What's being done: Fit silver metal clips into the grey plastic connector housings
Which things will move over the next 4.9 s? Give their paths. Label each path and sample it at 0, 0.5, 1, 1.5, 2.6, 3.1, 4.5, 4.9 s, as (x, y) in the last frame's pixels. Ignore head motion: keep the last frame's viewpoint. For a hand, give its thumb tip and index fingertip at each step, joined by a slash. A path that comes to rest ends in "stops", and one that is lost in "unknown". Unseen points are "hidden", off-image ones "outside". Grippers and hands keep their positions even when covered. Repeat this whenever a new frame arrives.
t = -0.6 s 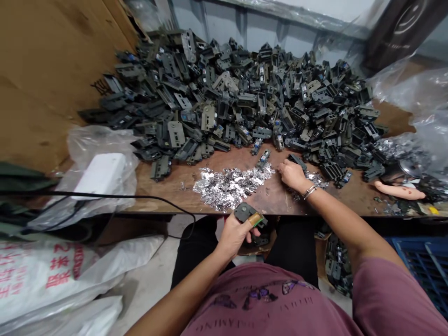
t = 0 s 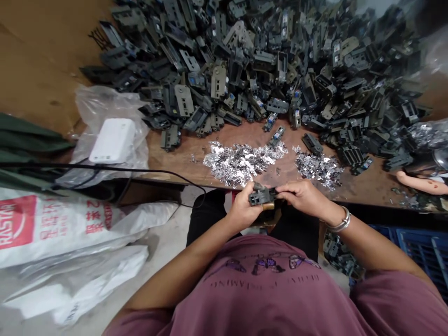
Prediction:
grey plastic connector housing: (262, 196) (260, 208) (258, 208) (253, 206) (255, 204) (255, 205) hidden hidden
grey plastic connector housing: (312, 145) (312, 145) (312, 145) (312, 145) (312, 145) (312, 145) (310, 142) (268, 206)
left hand: (274, 205)/(266, 192) (272, 219)/(263, 207) (270, 217)/(263, 200) (263, 199)/(264, 190) (265, 210)/(261, 195) (262, 214)/(255, 206) (268, 205)/(263, 205) (268, 191)/(273, 203)
right hand: (279, 194)/(274, 198) (276, 210)/(270, 212) (272, 201)/(268, 195) (274, 182)/(270, 180) (263, 198)/(265, 197) (262, 207)/(256, 206) (314, 143)/(315, 142) (281, 202)/(272, 198)

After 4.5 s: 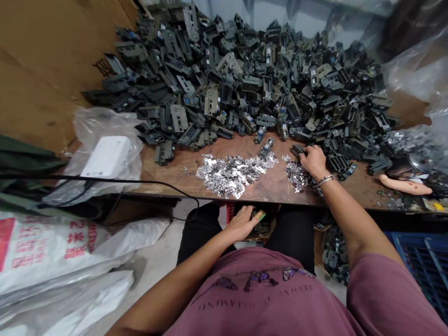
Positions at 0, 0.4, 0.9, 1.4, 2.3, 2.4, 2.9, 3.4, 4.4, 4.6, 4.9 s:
grey plastic connector housing: (298, 152) (259, 214) (255, 210) (253, 208) (250, 221) (250, 221) (247, 220) (248, 225) (231, 224) (224, 223) (219, 224)
left hand: (261, 215)/(256, 215) (258, 199)/(264, 211) (264, 213)/(260, 210) (266, 214)/(257, 206) (261, 229)/(253, 221) (261, 230)/(254, 222) (257, 227)/(249, 219) (258, 232)/(255, 221) (240, 217)/(243, 209) (236, 212)/(240, 206) (234, 209)/(233, 207)
right hand: (302, 152)/(303, 152) (272, 209)/(263, 206) (285, 157)/(287, 160) (271, 205)/(269, 208) (270, 220)/(264, 222) (270, 221)/(264, 223) (269, 220)/(266, 217) (266, 223)/(260, 222) (247, 213)/(243, 205) (251, 184)/(251, 183) (265, 185)/(265, 186)

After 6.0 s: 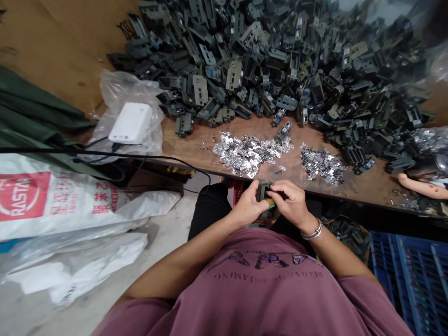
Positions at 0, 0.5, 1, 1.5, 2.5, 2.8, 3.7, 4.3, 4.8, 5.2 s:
grey plastic connector housing: (263, 192) (262, 195) (258, 195) (237, 204) hidden hidden hidden hidden hidden hidden
grey plastic connector housing: (283, 132) (283, 132) (283, 132) (283, 132) (278, 148) (265, 190) (263, 187) (266, 201) (265, 204) (265, 205)
left hand: (275, 200)/(269, 191) (269, 203)/(262, 195) (268, 200)/(259, 199) (237, 179)/(246, 192) (264, 183)/(271, 188) (268, 196)/(275, 186) (275, 195)/(263, 187) (277, 212)/(272, 198) (277, 216)/(271, 201) (276, 217)/(268, 205)
right hand: (270, 192)/(268, 193) (271, 195)/(265, 194) (273, 199)/(268, 187) (273, 198)/(268, 194) (282, 147)/(281, 139) (277, 189)/(272, 195) (293, 176)/(292, 178) (284, 200)/(280, 204) (284, 207)/(276, 205) (281, 209)/(276, 208)

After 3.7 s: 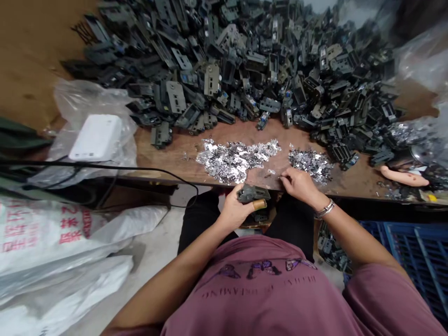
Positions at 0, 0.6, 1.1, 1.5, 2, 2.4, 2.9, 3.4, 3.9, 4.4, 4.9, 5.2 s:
grey plastic connector housing: (253, 195) (257, 210) (256, 214) (257, 214) (254, 214) (251, 216) (248, 216) (248, 211) (252, 206) (250, 207) (251, 212) (243, 209)
left hand: (266, 203)/(253, 194) (270, 220)/(263, 205) (270, 224)/(263, 209) (269, 225)/(260, 212) (265, 223)/(256, 210) (264, 227)/(254, 209) (258, 210)/(259, 200) (255, 207)/(254, 198) (261, 211)/(259, 198) (259, 214)/(253, 206) (264, 221)/(252, 209) (248, 206)/(241, 216)
right hand: (283, 179)/(283, 181) (276, 207)/(272, 211) (276, 213)/(267, 213) (273, 215)/(268, 215) (277, 209)/(272, 202) (265, 207)/(259, 203) (269, 182)/(265, 181) (274, 178)/(274, 180) (258, 202)/(259, 202) (258, 206)/(254, 208) (259, 214)/(253, 209) (262, 217)/(255, 207)

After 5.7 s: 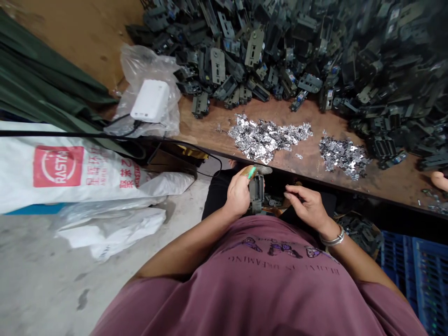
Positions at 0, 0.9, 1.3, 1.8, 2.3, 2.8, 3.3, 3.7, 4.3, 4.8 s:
grey plastic connector housing: (326, 99) (327, 95) (303, 160) (289, 180) (280, 173) (275, 187) (275, 193) (277, 190) (277, 192) (279, 187)
left hand: (251, 167)/(262, 177) (288, 185)/(282, 194) (281, 165)/(282, 179) (296, 191)/(288, 184) (289, 186)/(280, 172) (284, 199)/(277, 186) (283, 205)/(280, 190) (287, 202)/(276, 186) (282, 210)/(280, 190) (285, 188)/(287, 179)
right hand: (288, 196)/(283, 191) (324, 109)/(330, 101) (312, 156)/(306, 157) (327, 132)/(329, 135) (298, 177)/(298, 180) (298, 192)/(289, 193) (293, 197)/(284, 199) (290, 187)/(285, 185) (291, 191)/(285, 183) (301, 155)/(297, 155)

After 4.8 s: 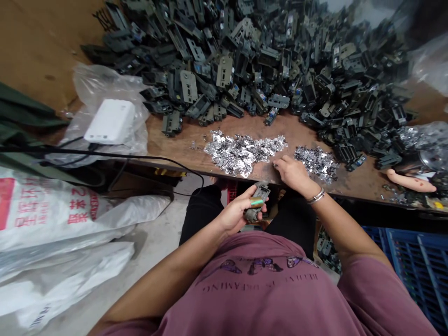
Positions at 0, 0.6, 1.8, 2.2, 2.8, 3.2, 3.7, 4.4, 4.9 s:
grey plastic connector housing: (256, 203) (257, 197) (242, 211) hidden hidden hidden hidden hidden hidden
grey plastic connector housing: (356, 162) (356, 162) (356, 162) (356, 162) (362, 166) (285, 203) (265, 196) stops
left hand: (264, 202)/(266, 192) (265, 202)/(263, 188) (242, 187)/(250, 197) (262, 205)/(255, 213) (273, 210)/(273, 206) (291, 218)/(292, 192) (275, 199)/(267, 194) stops
right hand: (278, 166)/(275, 166) (262, 194)/(263, 195) (278, 207)/(274, 206) (331, 177)/(333, 172) (361, 168)/(369, 162) (296, 195)/(286, 199) (308, 175)/(307, 178) (290, 181)/(284, 175) (287, 175)/(284, 173)

